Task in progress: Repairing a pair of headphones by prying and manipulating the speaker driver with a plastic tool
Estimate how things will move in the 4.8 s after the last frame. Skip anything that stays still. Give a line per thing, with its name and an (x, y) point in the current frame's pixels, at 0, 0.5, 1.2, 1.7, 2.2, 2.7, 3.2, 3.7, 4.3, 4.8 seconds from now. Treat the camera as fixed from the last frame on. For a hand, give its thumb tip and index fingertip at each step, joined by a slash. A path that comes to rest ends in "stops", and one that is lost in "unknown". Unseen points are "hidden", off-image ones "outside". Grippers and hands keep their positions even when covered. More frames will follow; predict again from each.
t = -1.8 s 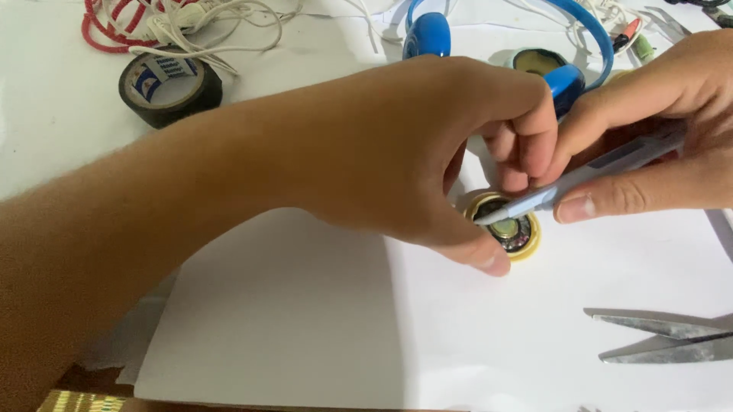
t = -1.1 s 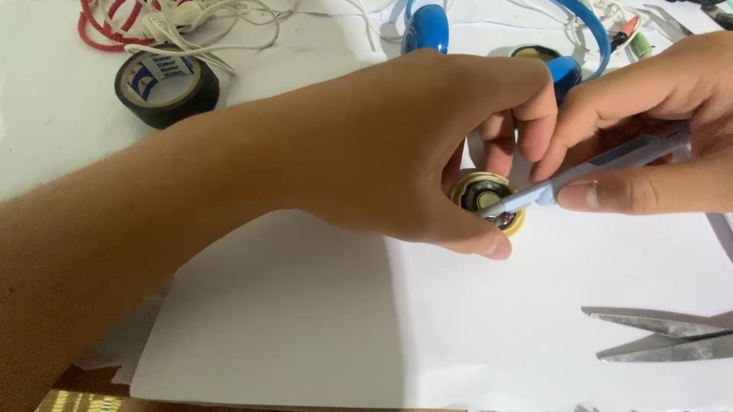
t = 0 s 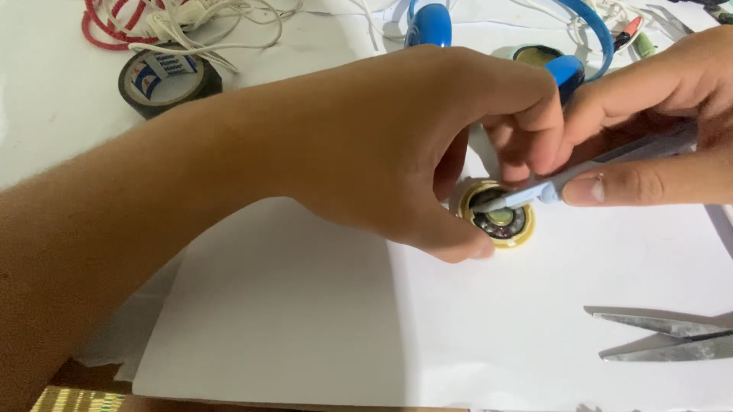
light blue pen-shaped plastic tool: (586, 173) (590, 167) (602, 181) (596, 182) (600, 189) (602, 187) (592, 173) (591, 171) (591, 181) (594, 182)
left hand: (480, 251)/(515, 176) (492, 256)/(528, 178) (485, 259)/(537, 174) (492, 265)/(539, 177) (493, 268)/(529, 180) (490, 264)/(535, 180) (489, 261)/(534, 177) (490, 268)/(527, 191) (489, 265)/(512, 214) (491, 265)/(539, 184)
right hand: (536, 178)/(514, 169) (577, 189)/(546, 173) (599, 201)/(568, 184) (586, 215)/(555, 188) (589, 213)/(567, 184) (598, 211)/(572, 179) (592, 210)/(565, 177) (589, 210)/(562, 177) (588, 213)/(559, 181) (584, 210)/(556, 175)

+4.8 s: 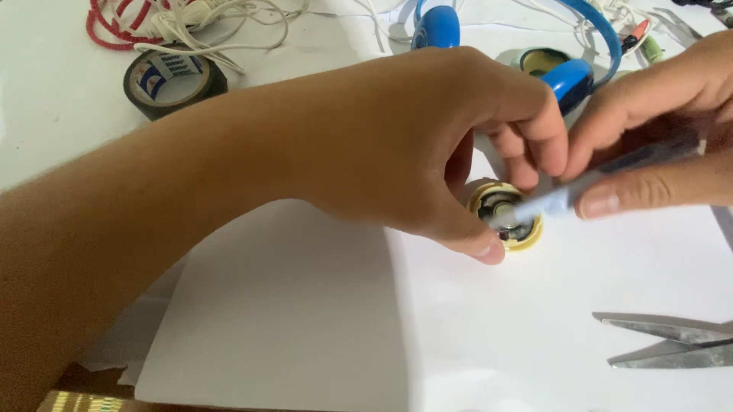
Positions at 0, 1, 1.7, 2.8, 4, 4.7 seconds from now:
round cream speaker driver: (505, 216) (508, 215) (505, 209) (504, 204) (505, 199) (504, 197)
light blue pen-shaped plastic tool: (596, 182) (593, 185) (591, 172) (586, 184) (571, 171) (578, 163)
left hand: (495, 261)/(542, 183) (495, 258)/(533, 182) (496, 250)/(535, 181) (489, 239)/(537, 178) (505, 252)/(532, 182) (505, 250)/(518, 182)
right hand: (585, 210)/(558, 176) (571, 197)/(546, 171) (572, 198)/(547, 174) (577, 213)/(554, 183) (571, 194)/(531, 178) (573, 194)/(532, 171)

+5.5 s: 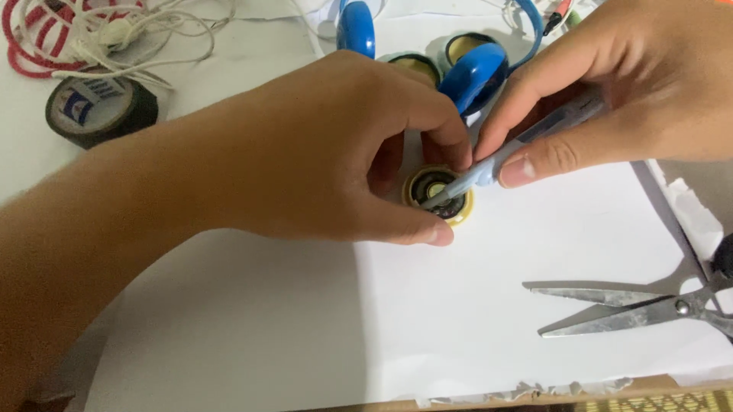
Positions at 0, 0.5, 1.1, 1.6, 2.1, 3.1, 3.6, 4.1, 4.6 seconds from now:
light blue pen-shaped plastic tool: (511, 152) (518, 150) (527, 147) (530, 148) (521, 157) (521, 160) (519, 150) (516, 160) (517, 162)
left hand: (442, 243)/(453, 185) (438, 241)/(449, 184) (429, 236)/(455, 164) (423, 236)/(458, 164) (432, 248)/(467, 164) (433, 238)/(457, 182) (443, 216)/(454, 171) (427, 233)/(461, 177) (425, 233)/(467, 175)
right hand: (502, 183)/(464, 161) (512, 180)/(475, 156) (523, 172)/(491, 148) (522, 180)/(490, 159) (518, 183)/(484, 170) (516, 185)/(485, 178) (506, 168)/(484, 170) (498, 182)/(481, 184) (507, 183)/(491, 180)

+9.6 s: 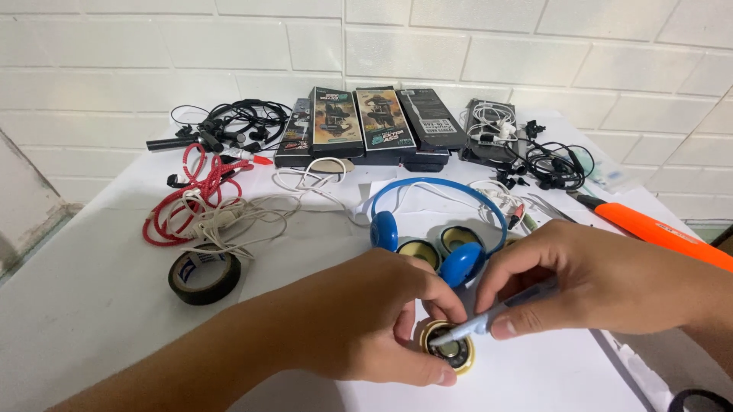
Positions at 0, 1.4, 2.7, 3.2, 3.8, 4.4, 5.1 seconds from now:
light blue pen-shaped plastic tool: (494, 314) (500, 326) (503, 320) (503, 318) (504, 324) (502, 315) (529, 306)
left hand: (446, 384)/(460, 331) (447, 389)/(460, 335) (437, 383)/(459, 318) (433, 389)/(465, 326) (437, 393)/(471, 325) (437, 395)/(479, 314) (443, 352)/(470, 323)
right hand: (494, 336)/(479, 331) (495, 342)/(482, 339) (501, 339)/(486, 331) (500, 337)/(486, 330) (504, 343)/(489, 335) (499, 336)/(486, 331) (527, 330)/(510, 317)

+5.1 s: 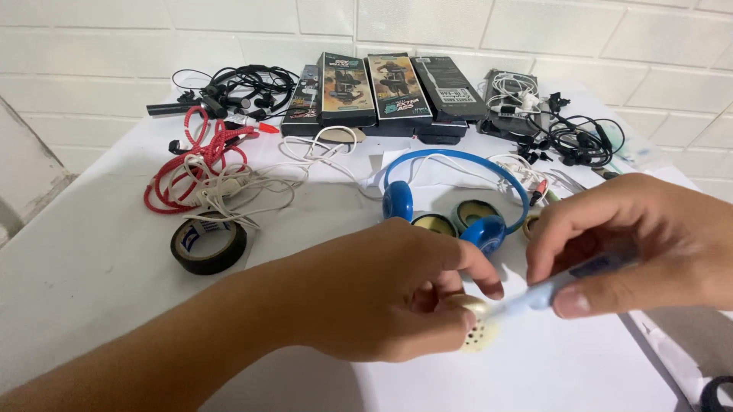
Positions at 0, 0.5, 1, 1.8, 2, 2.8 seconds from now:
light blue pen-shaped plastic tool: (555, 286) (530, 300) (530, 302) (528, 300) (522, 289) (519, 306)
left hand: (466, 331)/(493, 301) (459, 365)/(492, 306) (451, 363)/(469, 302) (445, 357)/(478, 297) (448, 358)/(486, 298) (451, 361)/(483, 301)
right hand: (552, 311)/(534, 297) (527, 316)/(512, 306) (527, 319)/(517, 313) (526, 317)/(514, 309) (526, 316)/(515, 308) (516, 325)/(500, 315)

